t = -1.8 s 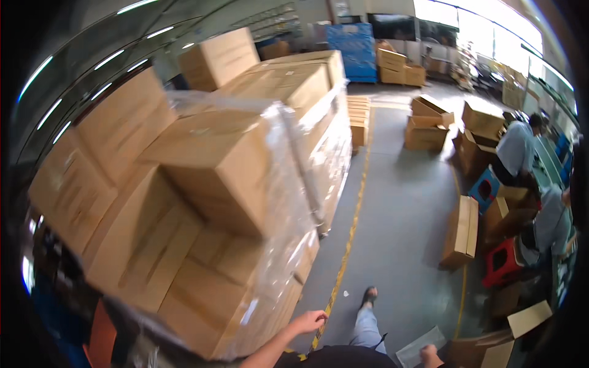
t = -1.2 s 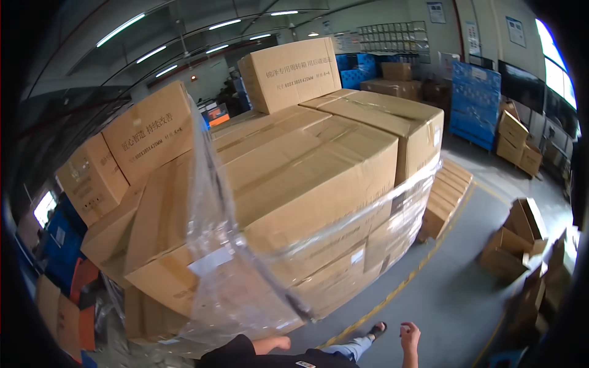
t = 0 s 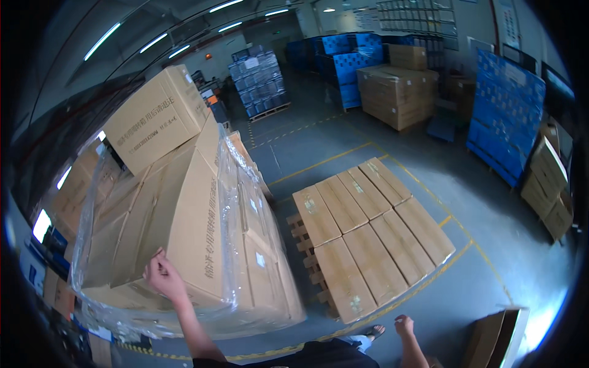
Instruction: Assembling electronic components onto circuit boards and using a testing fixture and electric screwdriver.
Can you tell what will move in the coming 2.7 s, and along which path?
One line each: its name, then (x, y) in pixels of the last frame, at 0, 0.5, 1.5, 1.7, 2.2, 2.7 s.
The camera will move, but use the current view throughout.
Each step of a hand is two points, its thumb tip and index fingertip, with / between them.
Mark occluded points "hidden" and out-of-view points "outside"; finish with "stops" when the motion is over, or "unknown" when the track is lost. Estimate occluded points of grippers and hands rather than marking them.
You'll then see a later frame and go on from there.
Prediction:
left hand: (159, 256)/(161, 254) (141, 280)/(146, 281) (137, 291)/(145, 297) (137, 293)/(145, 297) (135, 299)/(144, 306) (131, 296)/(139, 302)
right hand: (394, 325)/(394, 322) (410, 311)/(408, 309) (258, 367)/outside (272, 365)/outside (294, 325)/(282, 326) (332, 325)/(323, 326)

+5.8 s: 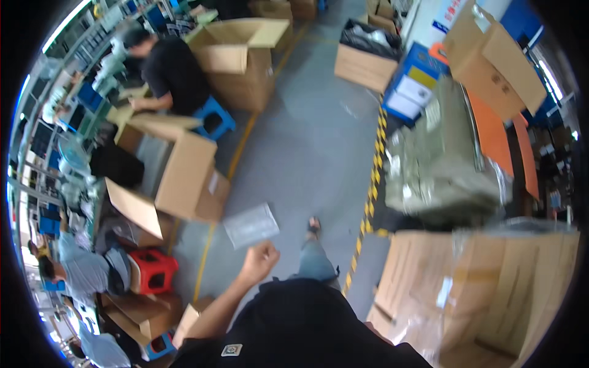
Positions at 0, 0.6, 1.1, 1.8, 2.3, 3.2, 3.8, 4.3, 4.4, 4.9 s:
left hand: (278, 252)/(272, 258) (289, 136)/(286, 139) (241, 137)/(238, 135) (267, 73)/(265, 76) (285, 42)/(282, 46) outside outside outside outside outside
right hand: (351, 317)/(350, 318) (356, 151)/(357, 150) (358, 185)/(359, 186) (347, 99)/(349, 104) (338, 62)/(340, 65) (367, 37)/(369, 38) outside outside outside outside

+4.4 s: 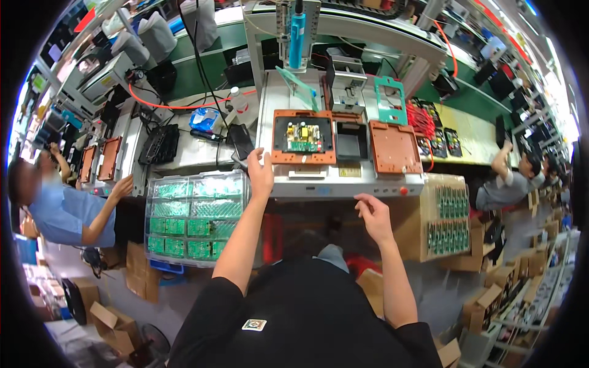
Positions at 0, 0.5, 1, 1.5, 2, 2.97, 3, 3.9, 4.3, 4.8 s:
black corded electric screwdriver: (207, 136) (207, 136) (207, 136) (207, 136) (207, 136) (207, 136) (207, 136) (146, 206) (286, 179) (358, 142)
left hand: (267, 155)/(263, 151) (216, 195)/(217, 194) (213, 207)/(217, 206) (207, 211)/(211, 211) (206, 214)/(210, 213) (202, 183)/(201, 181) (203, 183)/(201, 177) (127, 222)/(121, 201) (331, 173)/(290, 137) (362, 188)/(354, 178)
right hand: (362, 204)/(358, 199) (358, 181)/(354, 178) (353, 195)/(349, 192) (347, 198)/(344, 195) (346, 201)/(343, 197) (376, 195)/(372, 193) (379, 195)/(376, 193) (320, 202)/(309, 187) (345, 180)/(291, 150) (368, 110)/(360, 86)

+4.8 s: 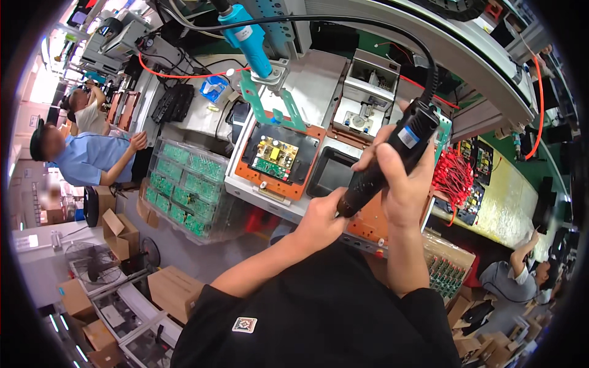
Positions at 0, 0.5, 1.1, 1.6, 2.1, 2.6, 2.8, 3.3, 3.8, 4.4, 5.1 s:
black corded electric screwdriver: (388, 158) (384, 156) (360, 70) (322, 70) (308, 72) (280, 92) (284, 86) (283, 68) (314, 64) (359, 96) (350, 95)
left hand: (358, 216)/(357, 200) (361, 199)/(351, 174) (261, 123)/(253, 119) (260, 126)/(260, 128) (260, 125)/(260, 127) (254, 125)/(256, 127) (250, 124)/(256, 129) (237, 125)/(245, 131) (294, 170)/(293, 164) (278, 145)/(280, 155) (268, 146)/(278, 156)
right hand: (386, 148)/(401, 103) (390, 134)/(399, 107) (326, 64)/(342, 34) (291, 73)/(298, 39) (277, 88)/(280, 49) (263, 122)/(259, 88) (263, 120)/(262, 91) (258, 94)/(263, 66) (283, 72)/(296, 48) (368, 67)/(377, 66) (359, 66)/(365, 70)

